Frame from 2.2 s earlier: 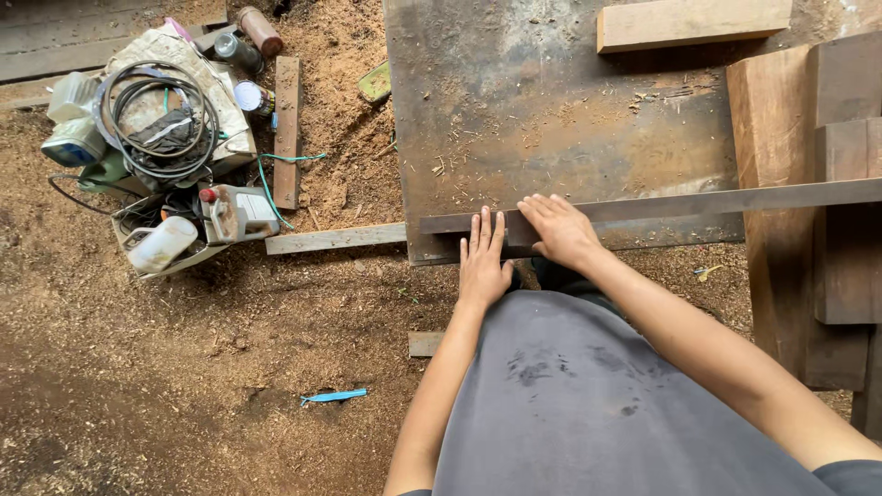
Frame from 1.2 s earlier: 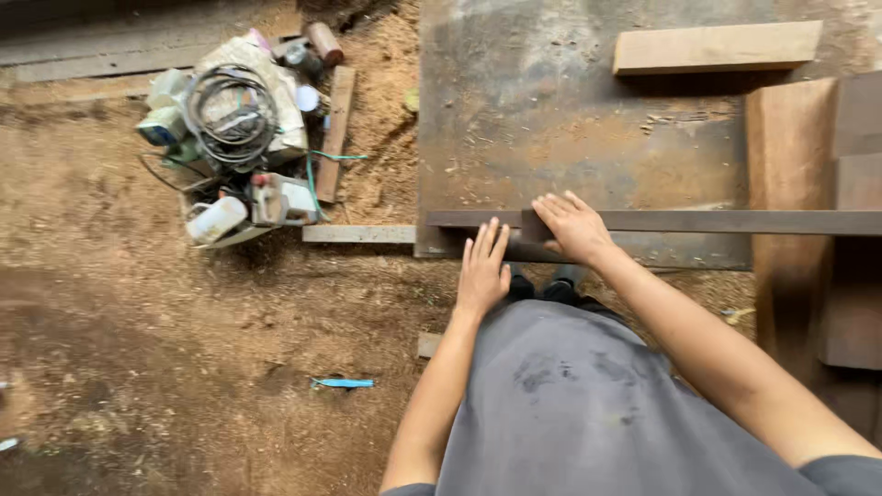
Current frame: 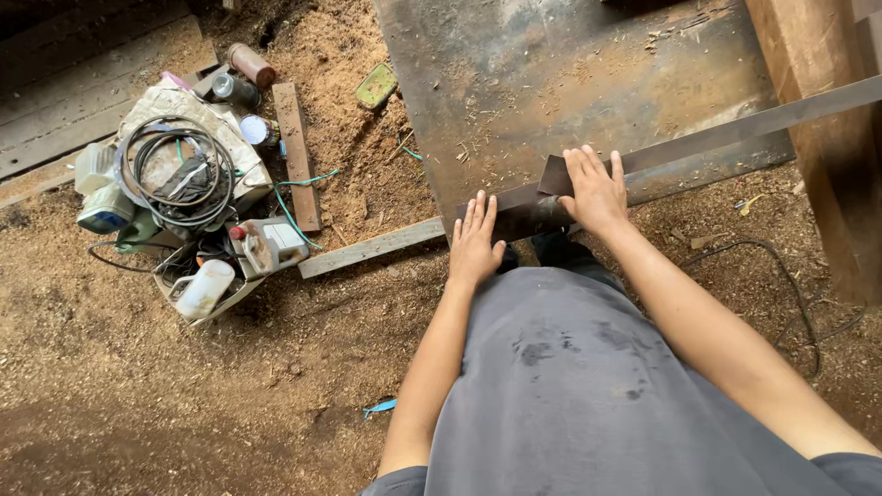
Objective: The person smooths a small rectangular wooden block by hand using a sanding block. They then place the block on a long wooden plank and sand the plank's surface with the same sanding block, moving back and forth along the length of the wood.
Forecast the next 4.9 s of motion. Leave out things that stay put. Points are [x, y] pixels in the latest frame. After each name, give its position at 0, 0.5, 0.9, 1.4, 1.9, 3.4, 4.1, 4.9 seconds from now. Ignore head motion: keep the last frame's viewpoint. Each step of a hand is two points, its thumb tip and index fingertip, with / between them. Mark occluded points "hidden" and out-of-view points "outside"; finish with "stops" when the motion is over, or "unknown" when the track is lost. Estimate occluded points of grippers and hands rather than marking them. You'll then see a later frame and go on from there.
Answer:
small dark brown sanding block: [558, 176] [555, 183] [528, 193] [521, 198] [498, 198] [607, 138] [600, 137] [612, 143]
left hand: [502, 245]/[492, 196] [504, 243]/[489, 193] [507, 234]/[492, 187] [522, 229]/[500, 188] [511, 246]/[502, 202] [620, 176]/[619, 147] [562, 202]/[563, 153] [568, 199]/[570, 148]
right hand: [562, 200]/[568, 150] [558, 207]/[559, 156] [538, 216]/[529, 167] [537, 218]/[516, 173] [516, 212]/[492, 173] [629, 157]/[625, 144] [586, 159]/[597, 153] [598, 168]/[598, 150]

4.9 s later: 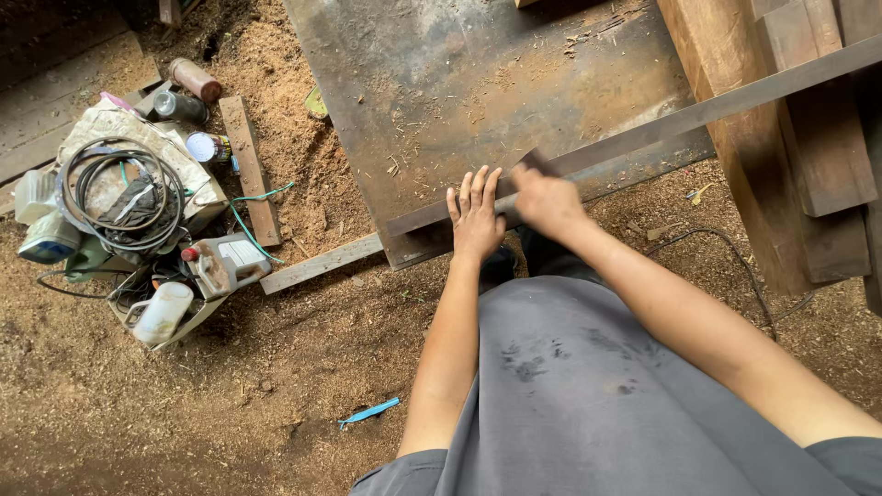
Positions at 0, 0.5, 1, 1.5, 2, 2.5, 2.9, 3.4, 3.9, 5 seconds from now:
small dark brown sanding block: [533, 167] [537, 166] [551, 152] [546, 159] [577, 138] [572, 138] [572, 132] [546, 157] [530, 170] [616, 116]
right hand: [522, 191]/[521, 173] [516, 188]/[521, 176] [532, 177]/[538, 164] [537, 182]/[534, 171] [551, 150]/[560, 142] [551, 152]/[563, 138] [562, 148]/[560, 142] [539, 180]/[540, 172] [526, 190]/[524, 183] [600, 120]/[600, 134]

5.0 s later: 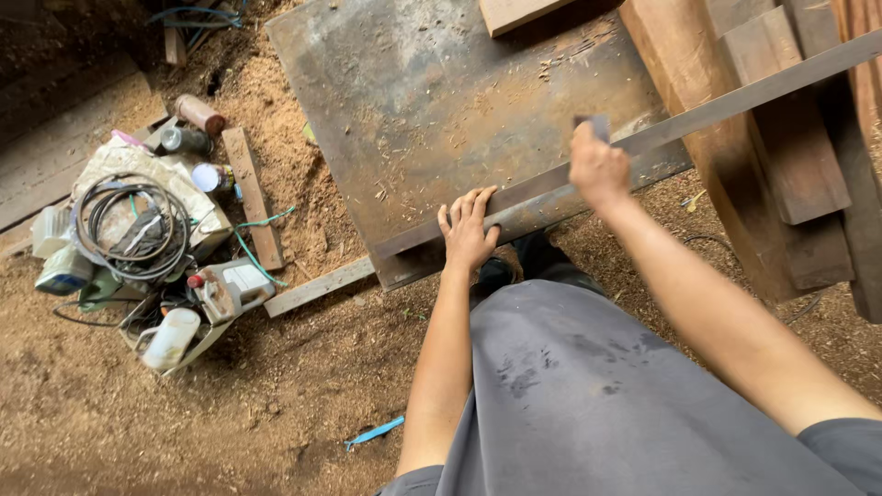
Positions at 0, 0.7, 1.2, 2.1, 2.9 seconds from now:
small dark brown sanding block: [593, 130] [541, 162] [563, 166] [670, 116] [603, 142]
left hand: [496, 231]/[491, 188] [494, 230]/[490, 189] [514, 218]/[499, 180] [601, 179]/[597, 150] [580, 185]/[568, 142]
right hand: [577, 134]/[579, 147] [538, 177]/[537, 179] [548, 180]/[557, 182] [662, 136]/[668, 138] [608, 164]/[597, 152]

